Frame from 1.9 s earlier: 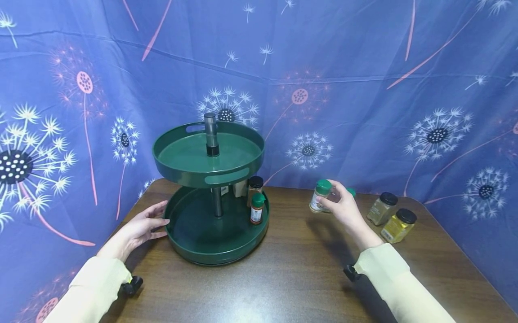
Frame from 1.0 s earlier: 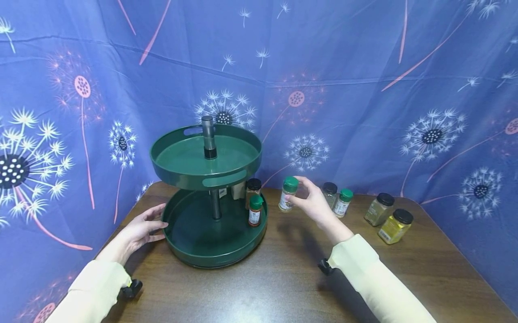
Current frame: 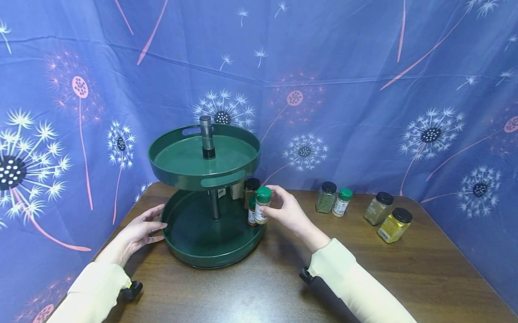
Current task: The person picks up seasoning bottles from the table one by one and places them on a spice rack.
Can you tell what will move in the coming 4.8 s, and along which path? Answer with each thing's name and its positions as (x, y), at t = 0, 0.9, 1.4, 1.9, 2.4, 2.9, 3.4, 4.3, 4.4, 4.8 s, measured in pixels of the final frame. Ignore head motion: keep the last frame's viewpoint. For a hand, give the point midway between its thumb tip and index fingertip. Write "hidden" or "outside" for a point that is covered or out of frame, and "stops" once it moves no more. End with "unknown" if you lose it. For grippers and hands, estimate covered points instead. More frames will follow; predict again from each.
green-capped spice bottle with white label: (262, 205) (248, 218) (246, 223) stops
right hand: (265, 200) (251, 214) (248, 219) (250, 223) (249, 223) (254, 218) (270, 209) (300, 198) (305, 196) (320, 193)

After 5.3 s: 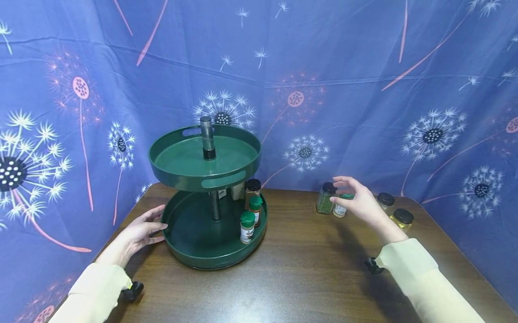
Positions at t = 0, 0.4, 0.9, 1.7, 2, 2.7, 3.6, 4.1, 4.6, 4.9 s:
right hand: (338, 189) (347, 188) (354, 188) (356, 193) (354, 195) (350, 198) (350, 198) (352, 198) (354, 195) (354, 194)

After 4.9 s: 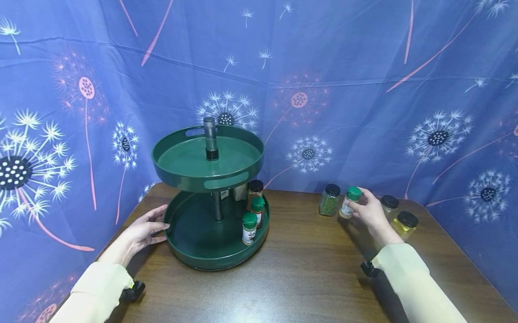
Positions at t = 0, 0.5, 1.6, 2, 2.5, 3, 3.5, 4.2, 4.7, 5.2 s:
green-capped spice bottle with white label: (350, 203) (345, 199) (323, 192) (317, 191) (309, 190) (296, 190) (280, 195) (256, 208) (242, 219) (233, 231)
right hand: (357, 195) (352, 191) (328, 185) (322, 184) (312, 183) (298, 184) (282, 189) (257, 202) (241, 214) (232, 227)

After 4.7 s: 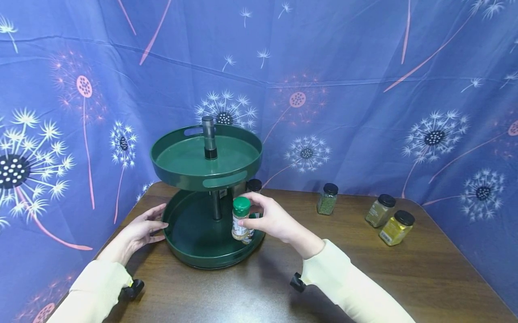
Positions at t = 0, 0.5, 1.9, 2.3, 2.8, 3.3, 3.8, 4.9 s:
green-capped spice bottle with white label: (240, 218) (231, 229) (228, 240) (229, 240) (230, 240) (230, 240) (231, 240) (235, 238)
right hand: (240, 213) (230, 226) (227, 238) (229, 238) (230, 239) (230, 239) (230, 232) (251, 209)

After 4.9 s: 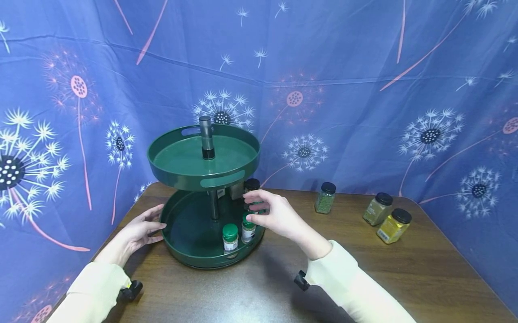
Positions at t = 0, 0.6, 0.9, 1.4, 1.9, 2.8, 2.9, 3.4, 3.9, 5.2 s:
right hand: (249, 209) (267, 207) (271, 210) (270, 213) (271, 217) (269, 219) (269, 219) (269, 217) (269, 213) (269, 203)

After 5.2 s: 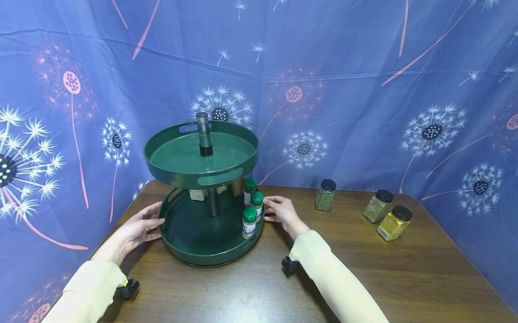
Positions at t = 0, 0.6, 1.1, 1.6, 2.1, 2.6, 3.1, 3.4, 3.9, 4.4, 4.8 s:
right hand: (268, 201) (269, 212) (268, 221) (265, 224) (265, 223) (266, 220) (268, 216) (269, 212) (269, 208) (268, 204) (268, 201)

